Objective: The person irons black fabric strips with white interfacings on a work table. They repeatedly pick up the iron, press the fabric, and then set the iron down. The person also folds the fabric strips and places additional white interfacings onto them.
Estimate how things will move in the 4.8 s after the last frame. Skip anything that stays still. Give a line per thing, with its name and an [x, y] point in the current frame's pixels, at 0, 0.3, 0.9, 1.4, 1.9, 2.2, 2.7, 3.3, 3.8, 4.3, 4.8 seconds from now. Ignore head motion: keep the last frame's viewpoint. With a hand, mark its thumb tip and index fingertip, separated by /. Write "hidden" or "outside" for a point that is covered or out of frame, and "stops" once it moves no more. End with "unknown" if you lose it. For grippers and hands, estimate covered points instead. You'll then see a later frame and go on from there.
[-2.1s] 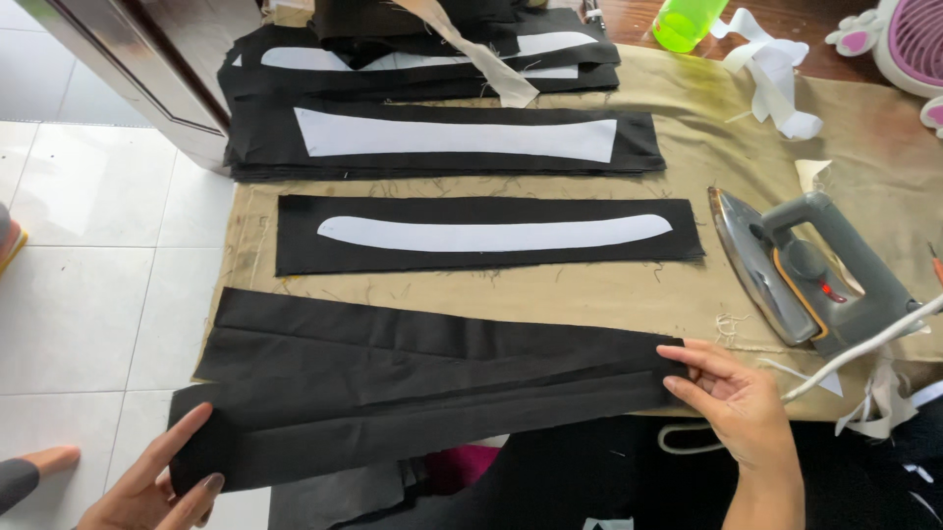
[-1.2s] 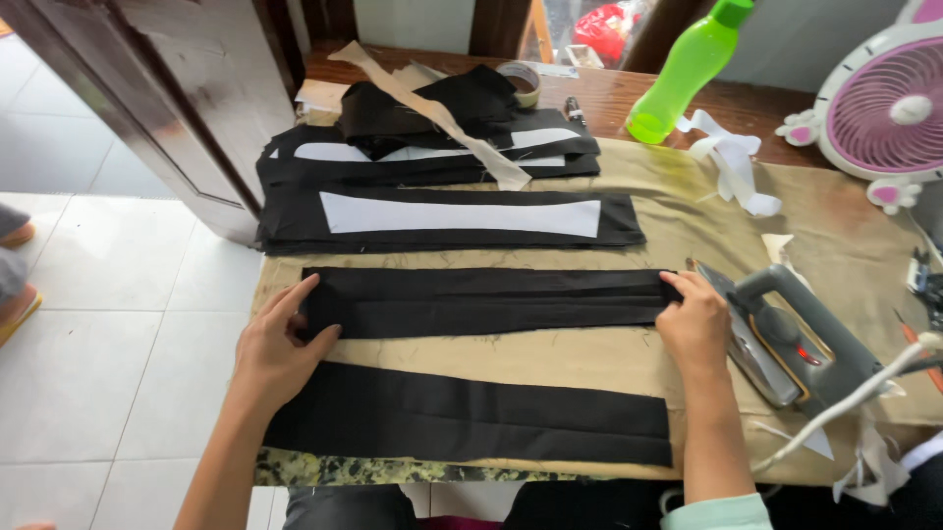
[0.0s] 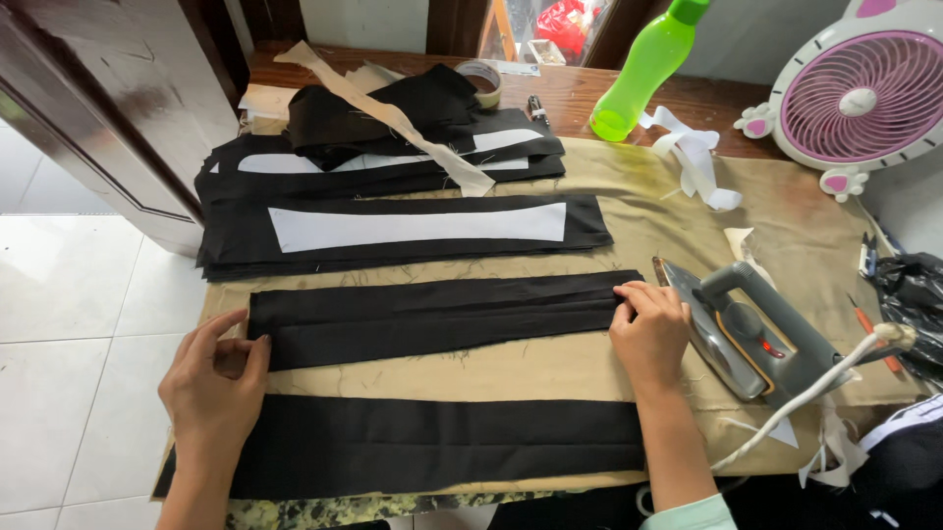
long curved white interfacing strip: [693, 153] [693, 153] [693, 153] [693, 153] [693, 153] [693, 153] [693, 153] [771, 122] [854, 107] [652, 188] [479, 274]
small white interfacing scrap: hidden hidden hidden [838, 54] [795, 71] [768, 115] [779, 184] [790, 249] stops
left hand: [260, 340]/[246, 314] [222, 335]/[203, 311] unknown
right hand: [634, 305]/[615, 292] [666, 249]/[643, 233] [636, 146]/[661, 131] [823, 57]/[838, 38] [797, 98]/[813, 65] [776, 134]/[784, 114] [726, 209]/[719, 200] [814, 127]/[806, 114] [927, 82]/outside [686, 182]/[693, 150] [559, 251]/[572, 211]

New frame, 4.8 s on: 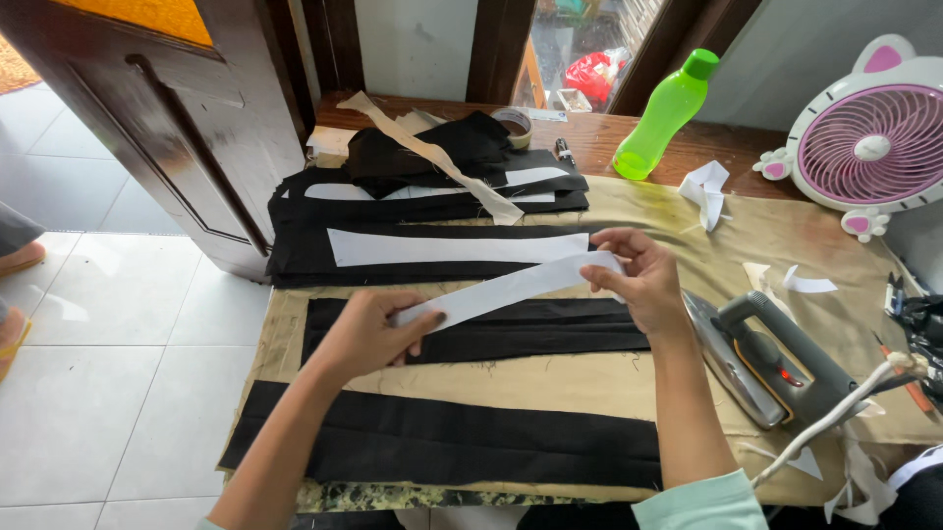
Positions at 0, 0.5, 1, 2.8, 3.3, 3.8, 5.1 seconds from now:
long curved white interfacing strip: [508, 289] [494, 295] [506, 298] [485, 419] [464, 321] [447, 336] [511, 401]
left hand: [441, 314]/[440, 323] [397, 300]/[394, 302] [254, 283]/[267, 296] [365, 495]/[379, 502] [342, 336]/[344, 322] [341, 351]/[331, 322] [376, 435]/[378, 435]
right hand: [581, 272]/[594, 237] [596, 290]/[611, 267] [613, 280]/[615, 270] [630, 377]/[646, 350] [591, 298]/[608, 297] [580, 317]/[594, 300] [648, 340]/[621, 342]

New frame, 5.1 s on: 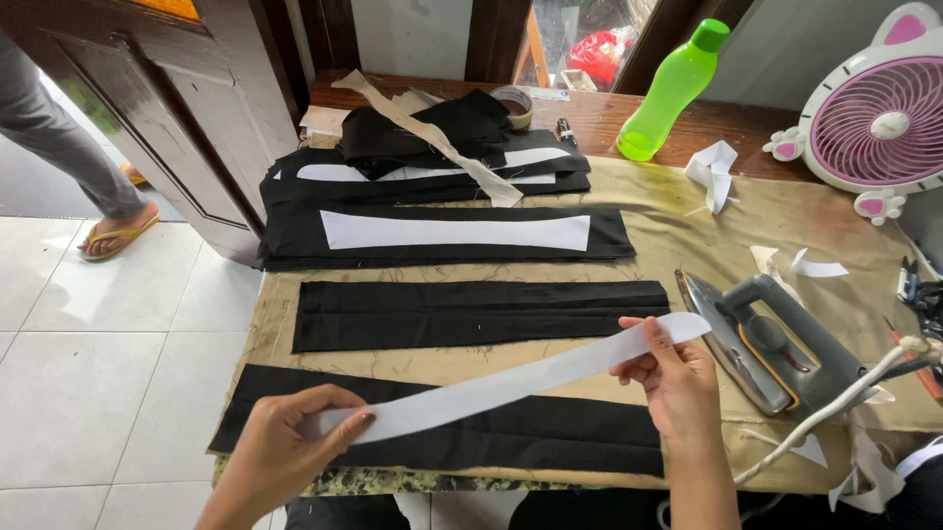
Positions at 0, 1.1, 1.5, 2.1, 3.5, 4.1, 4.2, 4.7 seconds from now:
long curved white interfacing strip: [508, 384] [491, 320] [493, 322] [483, 319] stops
left hand: [370, 420]/[372, 420] [439, 375]/[406, 324] [441, 377]/[413, 325] [432, 379]/[406, 323] stops
right hand: [651, 322]/[623, 325] [619, 304]/[632, 288] [634, 306]/[650, 288] [559, 358]/[579, 311] [588, 346]/[619, 312] [590, 344]/[620, 310] [590, 344]/[620, 310] [584, 344]/[609, 307]

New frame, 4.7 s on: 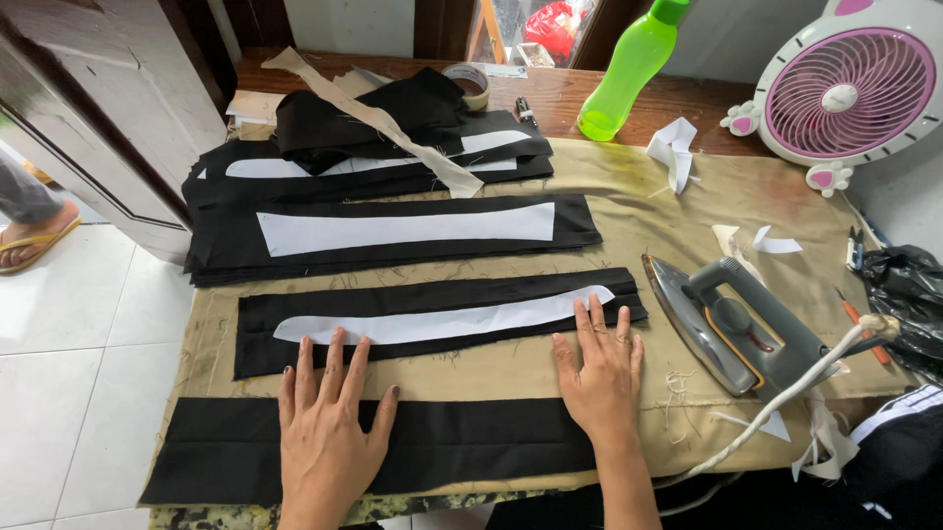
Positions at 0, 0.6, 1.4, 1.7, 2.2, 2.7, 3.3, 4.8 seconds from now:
left hand: [397, 394]/[365, 335] [396, 390]/[362, 336] [398, 392]/[363, 335] [398, 392]/[365, 334] [405, 393]/[384, 335] [445, 401]/[421, 335] [476, 394]/[455, 329] [474, 392]/[449, 328]
right hand: [555, 341]/[578, 300] [555, 341]/[580, 300] [556, 339]/[583, 299] [555, 340]/[583, 299] [554, 338]/[582, 298] [553, 338]/[583, 296] [508, 372]/[522, 308] [502, 348]/[511, 297]

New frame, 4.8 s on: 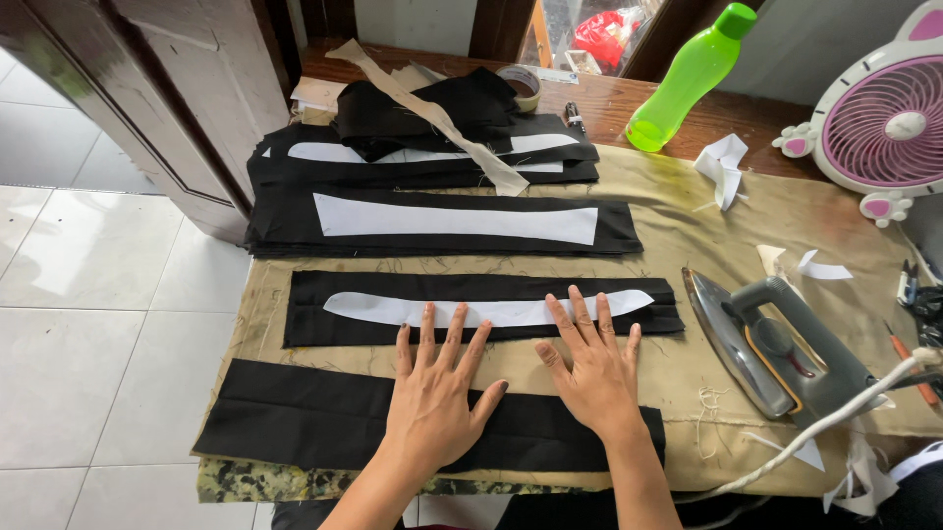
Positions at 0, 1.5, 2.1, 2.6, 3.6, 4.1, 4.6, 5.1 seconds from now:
gray electric iron: [775, 346] [624, 302] stops
left hand: [507, 385]/[489, 320] [486, 373]/[473, 314] [435, 360]/[429, 308] [410, 350]/[394, 297] [407, 347]/[388, 295] [404, 344]/[389, 296] [383, 343]/[364, 305] [380, 343]/[359, 307]
right hand: [538, 345]/[549, 297] [590, 270]/[634, 289] stops

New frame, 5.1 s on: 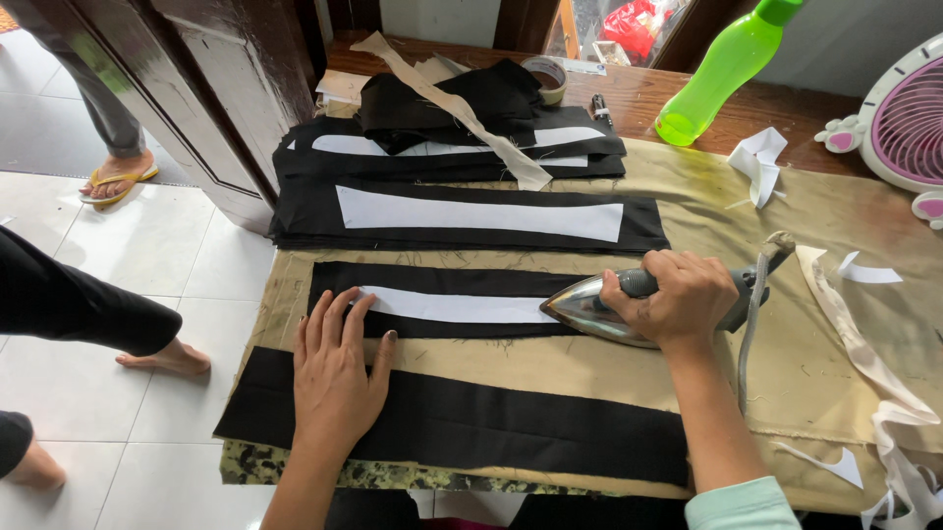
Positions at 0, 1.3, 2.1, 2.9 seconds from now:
gray electric iron: [645, 305] [645, 305] [646, 305] [572, 307]
right hand: [611, 268]/[655, 288] [611, 268]/[654, 289] [609, 269]/[657, 289] [526, 271]/[571, 290]

